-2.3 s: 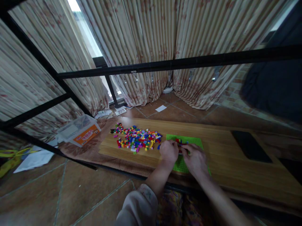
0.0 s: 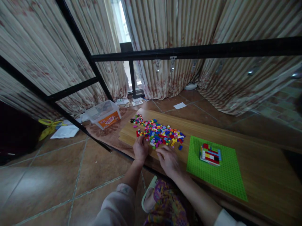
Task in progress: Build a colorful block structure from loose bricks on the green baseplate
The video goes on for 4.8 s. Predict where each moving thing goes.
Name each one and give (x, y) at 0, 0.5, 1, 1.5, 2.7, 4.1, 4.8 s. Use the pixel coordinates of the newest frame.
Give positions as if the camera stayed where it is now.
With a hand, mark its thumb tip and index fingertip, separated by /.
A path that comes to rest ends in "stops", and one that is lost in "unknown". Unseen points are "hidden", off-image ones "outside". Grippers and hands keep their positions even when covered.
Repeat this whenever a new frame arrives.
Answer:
small pale brick: hidden hidden (173, 154) (214, 151) hidden hidden hidden
left hand: (144, 139)/(146, 137) (143, 139)/(146, 138) (144, 139)/(146, 137) (152, 140)/(152, 138) (191, 161)/(194, 157) (204, 156)/(208, 148) (203, 160)/(205, 150)
right hand: (159, 153)/(155, 152) (156, 149)/(154, 151) (175, 156)/(170, 153) (218, 152)/(213, 150) (207, 179)/(200, 174) (215, 151)/(210, 147) (214, 153)/(210, 147)

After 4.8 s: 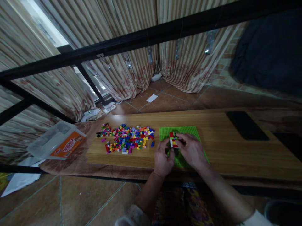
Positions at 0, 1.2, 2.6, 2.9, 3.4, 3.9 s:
right hand: (178, 140)/(175, 136) (178, 138)/(174, 137) (178, 135)/(176, 133) (177, 136)/(176, 135) (176, 135)/(174, 138) (187, 139)/(186, 140)

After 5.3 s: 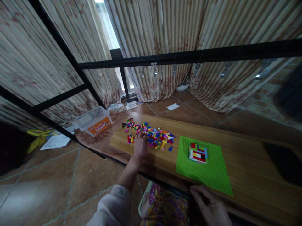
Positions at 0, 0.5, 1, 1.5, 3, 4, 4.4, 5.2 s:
blue rectangular brick: hidden (161, 144) (193, 163) (207, 159) (201, 146) stops
left hand: (146, 141)/(149, 139) (163, 146)/(162, 145) (196, 169)/(194, 169) (197, 165)/(196, 164) (198, 143)/(201, 145) (178, 149)/(179, 148) (162, 154)/(165, 153) (163, 152)/(165, 152)
right hand: (192, 192)/(190, 190) (193, 185)/(189, 182) (193, 168)/(189, 164) (206, 162)/(203, 158) (204, 144)/(201, 144) (223, 161)/(219, 160) (221, 165)/(217, 164) (174, 150)/(169, 148)

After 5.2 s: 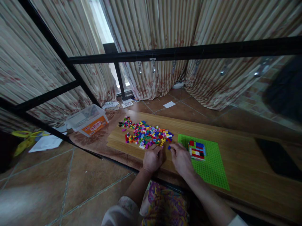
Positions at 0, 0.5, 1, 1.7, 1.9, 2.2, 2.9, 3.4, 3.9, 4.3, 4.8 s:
narrow white brick: hidden (170, 134) (172, 139) (209, 146) (206, 145) (204, 146) (205, 146) (205, 146) (204, 146) (205, 148) (205, 148)
right hand: (173, 149)/(168, 146) (173, 138)/(169, 138) (175, 141)/(172, 141) (208, 148)/(207, 144) (206, 148)/(204, 144) (203, 149)/(201, 143) (206, 146)/(202, 142) (204, 148)/(201, 144) (204, 148)/(201, 144) (207, 146)/(204, 142) (201, 165)/(196, 162)

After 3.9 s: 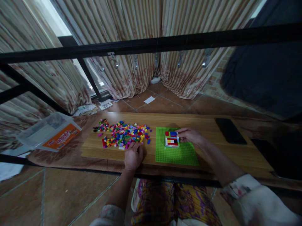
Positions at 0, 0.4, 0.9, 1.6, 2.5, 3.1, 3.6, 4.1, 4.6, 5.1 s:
blue brick: hidden hidden hidden hidden hidden hidden hidden hidden (121, 135) (139, 141)
left hand: (140, 147)/(142, 146) (140, 147)/(142, 146) (140, 148)/(143, 146) (136, 150)/(139, 149) (141, 151)/(142, 152) (142, 152)/(143, 150) (142, 153)/(143, 152) (143, 152)/(142, 150) (141, 153)/(142, 152) (139, 150)/(141, 150)
right hand: (177, 136)/(175, 133) (179, 135)/(177, 131) (174, 153)/(171, 151) (149, 154)/(146, 153) (142, 142)/(137, 142) (123, 144)/(121, 143) (128, 142)/(126, 143) (123, 139)/(119, 138) (122, 138)/(121, 139) (138, 139)/(137, 137)

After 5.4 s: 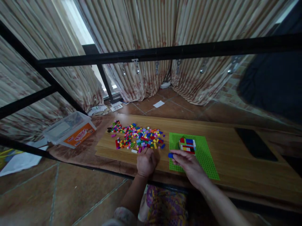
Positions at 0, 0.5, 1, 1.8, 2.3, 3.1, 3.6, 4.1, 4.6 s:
blue brick: (171, 155) (159, 150) stops
small red brick: hidden hidden hidden hidden (145, 138) (172, 148) (197, 146) (194, 148) (193, 147)
right hand: (173, 156)/(170, 152) (161, 151)/(157, 149) (153, 137)/(149, 136) (152, 137)/(149, 138) (143, 139)/(144, 141) (174, 150)/(171, 148) (196, 147)/(196, 144) (194, 147)/(194, 145) (193, 147)/(195, 146)

